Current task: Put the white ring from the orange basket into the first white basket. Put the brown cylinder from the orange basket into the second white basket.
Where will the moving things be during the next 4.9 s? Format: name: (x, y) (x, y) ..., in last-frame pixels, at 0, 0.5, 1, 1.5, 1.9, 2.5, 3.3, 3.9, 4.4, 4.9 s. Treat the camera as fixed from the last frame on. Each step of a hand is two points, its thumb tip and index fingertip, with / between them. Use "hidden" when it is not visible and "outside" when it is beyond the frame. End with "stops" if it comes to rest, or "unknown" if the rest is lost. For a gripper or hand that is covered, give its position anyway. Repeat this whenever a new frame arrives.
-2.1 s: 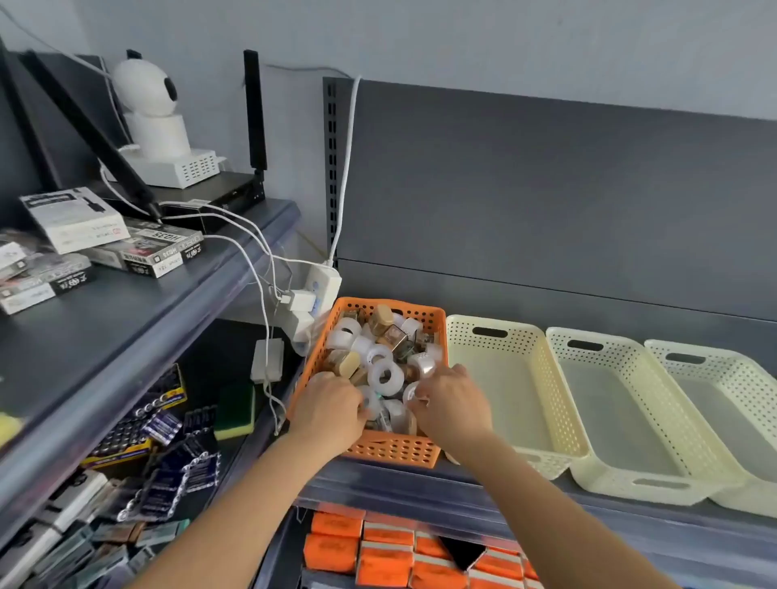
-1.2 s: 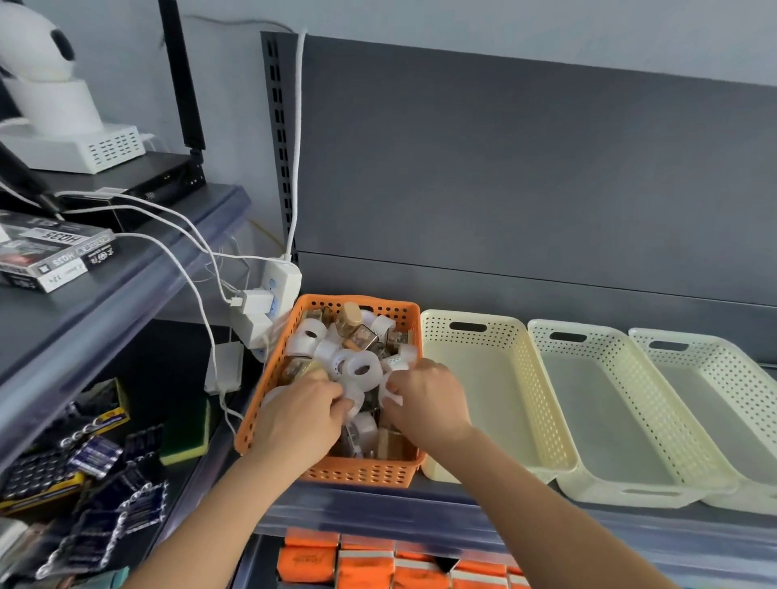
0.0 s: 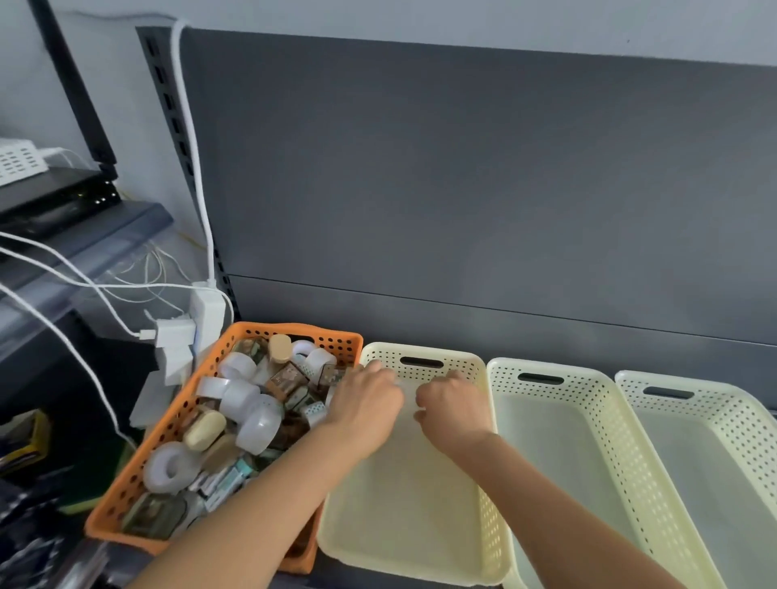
white tape ring: (260, 424) (262, 418) (270, 408) (392, 420) hidden hidden hidden (387, 417) stops
translucent tape ring: hidden (320, 418) (308, 412) (438, 420) hidden hidden hidden hidden (438, 433) (438, 433)
white tape ring: hidden hidden hidden (260, 419) (260, 419) (267, 419) (323, 377) hidden hidden hidden
large translucent tape ring: hidden hidden hidden hidden (332, 404) (325, 411) (376, 369) hidden hidden (433, 462)
yellow-capped cylinder: (203, 429) (203, 429) (203, 429) (203, 429) (203, 429) (203, 429) (203, 429) (203, 429) (214, 421) (226, 414)
left hand: (383, 395)/(388, 391) (272, 409)/(259, 412) (270, 411)/(269, 406) (385, 409)/(384, 412) (367, 414)/(376, 422) (246, 408)/(272, 395) (333, 386)/(323, 369) (377, 462)/(373, 451) (260, 405)/(286, 396) (228, 418)/(238, 378)
right hand: (416, 402)/(419, 397) (309, 421)/(332, 415) (306, 420)/(315, 413) (431, 416)/(432, 409) (432, 439)/(431, 434) (323, 405)/(300, 388) (376, 369)/(376, 367) (439, 468)/(438, 470) (303, 429)/(310, 418) (302, 419)/(300, 393)

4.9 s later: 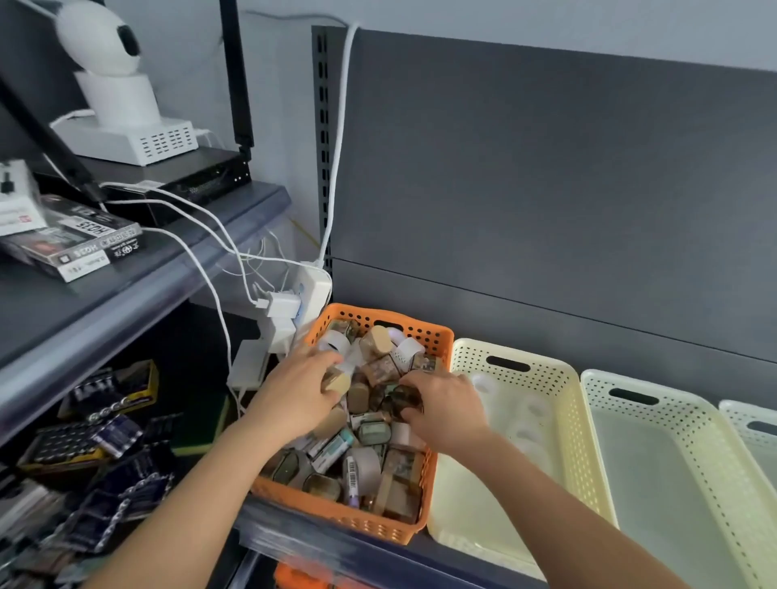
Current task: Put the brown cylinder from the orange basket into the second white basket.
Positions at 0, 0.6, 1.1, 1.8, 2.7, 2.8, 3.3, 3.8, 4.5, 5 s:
yellow-capped cylinder: (336, 384) (595, 397) (603, 413) (612, 432) stops
dark brown cylinder: (403, 396) (629, 411) (663, 445) (668, 438) stops
tan cylinder: (330, 421) hidden hidden hidden (360, 393) (384, 382) (634, 426) (624, 478) (621, 472) (621, 472)
green cylinder: (374, 431) hidden hidden hidden (395, 400) (416, 394) (658, 437) (664, 472) (654, 458) (654, 458)
left hand: (338, 387)/(347, 353) (608, 404)/(613, 378) (619, 424)/(618, 422) (442, 401)/(448, 398) (368, 411)/(368, 395) (391, 398)/(396, 364) (633, 435)/(638, 408) (617, 477)/(608, 450) (477, 417)/(476, 411) (349, 479)/(320, 484)
right hand: (403, 399)/(399, 375) (621, 412)/(631, 390) (686, 447)/(680, 440) (488, 431)/(480, 415) (401, 411)/(393, 382) (423, 406)/(415, 378) (655, 443)/(655, 419) (697, 471)/(677, 448) (505, 444)/(493, 424) (390, 492)/(373, 474)

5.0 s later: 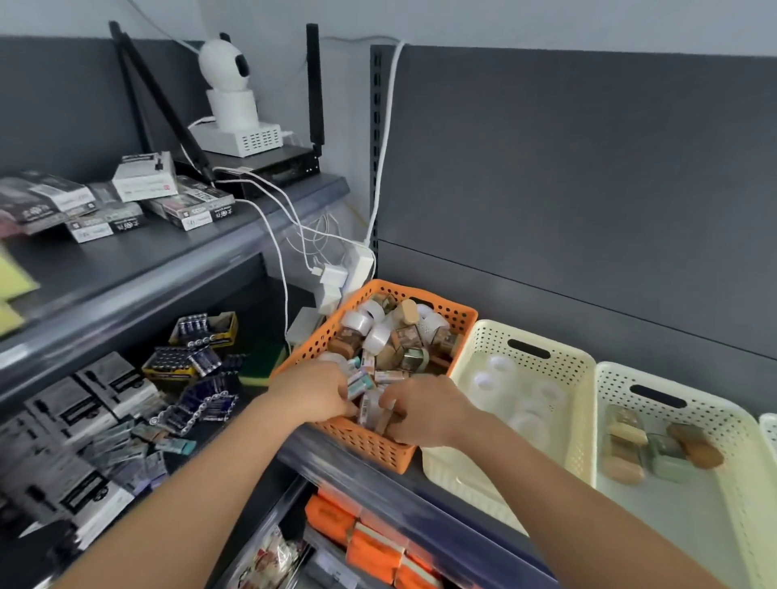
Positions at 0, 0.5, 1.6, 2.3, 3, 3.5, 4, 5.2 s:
clear yellowish cylinder: hidden hidden (647, 510) (619, 499) stops
brown cylinder: (386, 419) (395, 410) (685, 519) stops
long teal and purple packages: hidden hidden hidden hidden (352, 383) (362, 364) (362, 355) (342, 339)
left hand: (360, 408)/(338, 411) (350, 404)/(361, 386) (631, 483)/(643, 472) (596, 427)/(584, 414) (329, 367)/(348, 363) (358, 369)/(357, 367) (356, 347)/(367, 346) (348, 342)/(344, 350)
right hand: (388, 421)/(379, 408) (388, 423)/(387, 389) (684, 513)/(689, 494) (578, 424)/(582, 407) (360, 385)/(369, 369) (351, 406)/(373, 402) (362, 404)/(373, 399) (378, 357)/(370, 357)

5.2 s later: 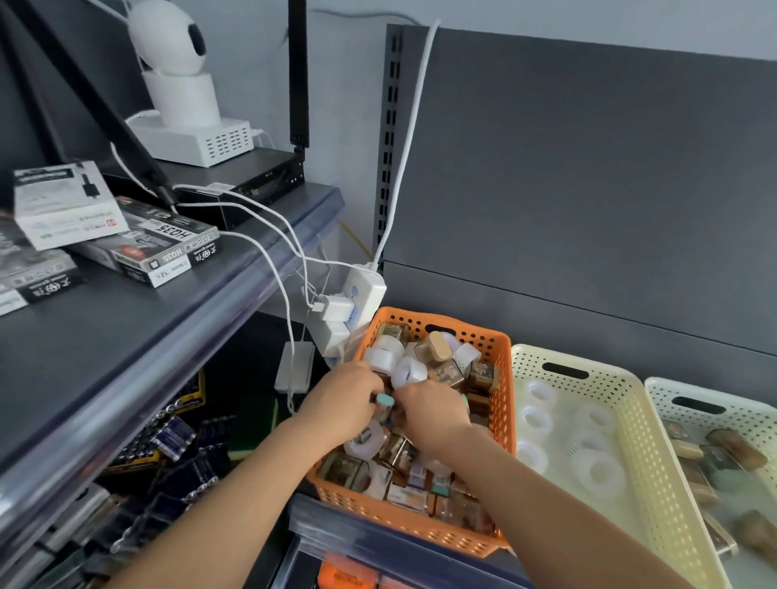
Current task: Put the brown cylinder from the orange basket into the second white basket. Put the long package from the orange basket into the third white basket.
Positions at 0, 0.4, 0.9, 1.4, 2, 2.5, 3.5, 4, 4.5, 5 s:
long teal and purple packages: (382, 400) (381, 387) (383, 386) (503, 380) outside outside outside stops
long orange and purple packages: hidden (412, 410) (414, 405) (520, 375) outside outside outside stops
white tape ring: (365, 441) (365, 441) (365, 441) (365, 441) (365, 441) (365, 441) (365, 441) (411, 425) (459, 409) (510, 392)
translucent tape ring: hidden (438, 461) (438, 461) (438, 461) (438, 461) (438, 461) (438, 461) (438, 461) (430, 458) (551, 402)
left hand: (381, 397)/(380, 408) (385, 391)/(379, 391) (387, 390)/(379, 395) (501, 378)/(503, 368) outside outside (700, 419)/(695, 411) (420, 426)/(430, 423) (371, 421)/(379, 419) (516, 385)/(512, 364)
right hand: (413, 406)/(401, 405) (396, 417)/(401, 408) (412, 414)/(415, 397) (530, 397)/(534, 391) outside outside (768, 448)/(741, 417) (483, 451)/(472, 432) (435, 462)/(432, 446) (545, 411)/(550, 396)

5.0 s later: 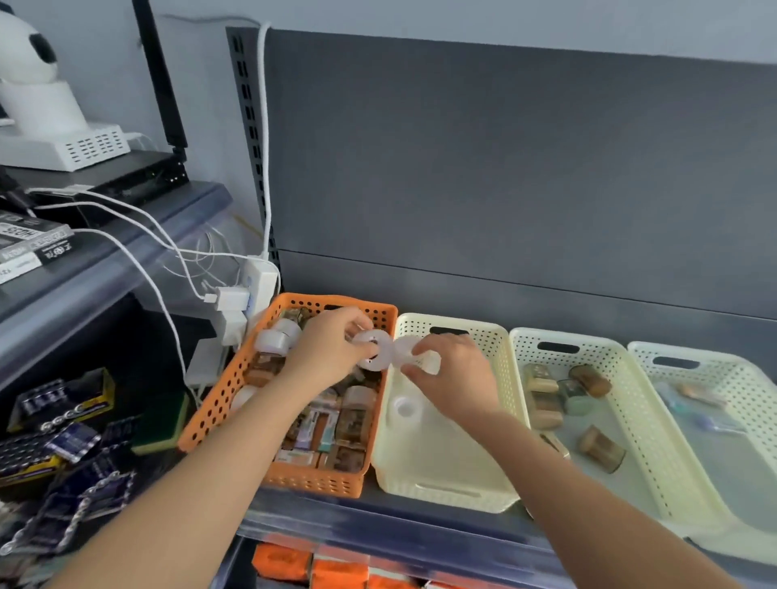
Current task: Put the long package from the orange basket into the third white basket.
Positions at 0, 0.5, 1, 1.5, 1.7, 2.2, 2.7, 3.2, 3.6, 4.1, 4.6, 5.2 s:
white tape ring: (373, 350) (397, 367) (418, 382) (436, 394) stops
translucent tape ring: (415, 356) (473, 376) hidden hidden hidden hidden (404, 460) stops
green cylinder: hidden (228, 438) (228, 438) (244, 423) (250, 417) (265, 403) (439, 351) (577, 417) (569, 414) (572, 420) stops
olive brown cylinder: (289, 419) (289, 419) hidden hidden hidden (302, 395) (474, 350) (596, 414) (581, 415) (612, 427) stops
left hand: (377, 344)/(374, 326) (417, 390)/(423, 382) (364, 367)/(366, 365) (236, 434)/(257, 420) (239, 429)/(257, 418) (282, 420)/(280, 395) (453, 372)/(453, 336) (584, 433)/(594, 392) (574, 420)/(574, 380) (394, 383)/(397, 385) (260, 406)/(278, 401) (262, 410)/(270, 409)
right hand: (406, 363)/(413, 351) (472, 379)/(467, 358) (387, 373)/(392, 369) (296, 439)/(286, 409) (307, 426)/(277, 399) (302, 406)/(296, 384) (468, 358)/(477, 336) (622, 412)/(604, 383) (592, 402)/(581, 401) (429, 389)/(422, 380) (319, 412)/(324, 403) (312, 398)/(297, 391)

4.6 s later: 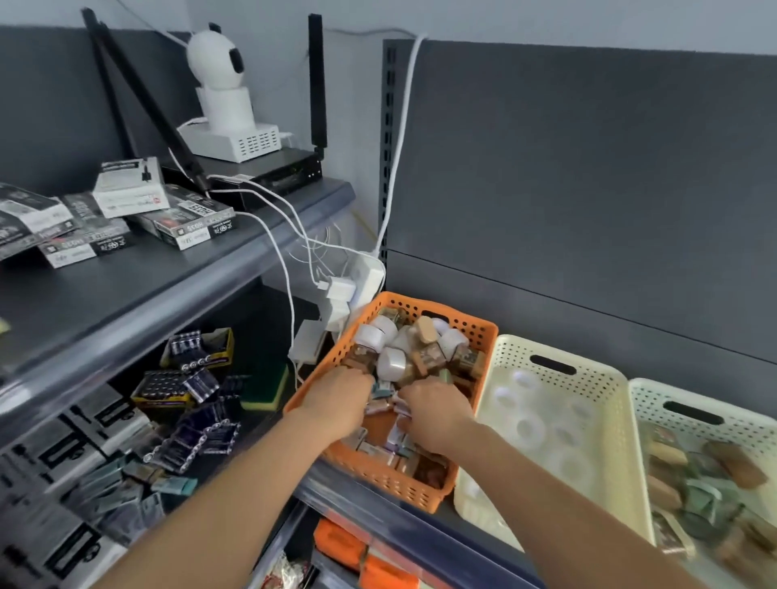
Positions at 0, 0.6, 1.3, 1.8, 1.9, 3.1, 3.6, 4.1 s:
long pastel packages: hidden hidden (415, 361) (630, 396) (693, 413) outside stops
long orange and teal packages: hidden hidden (439, 376) (663, 426) (730, 448) outside stops
left hand: (351, 395)/(366, 394) (351, 399)/(357, 400) (422, 360)/(426, 350) (668, 411)/(661, 410) (749, 435)/(747, 433) outside (465, 394)/(463, 397) (350, 428)/(348, 421)
right hand: (403, 415)/(408, 407) (398, 399)/(384, 388) (444, 360)/(435, 344) (692, 417)/(682, 397) (772, 441)/(758, 418) outside (504, 419)/(491, 391) (402, 452)/(386, 443)

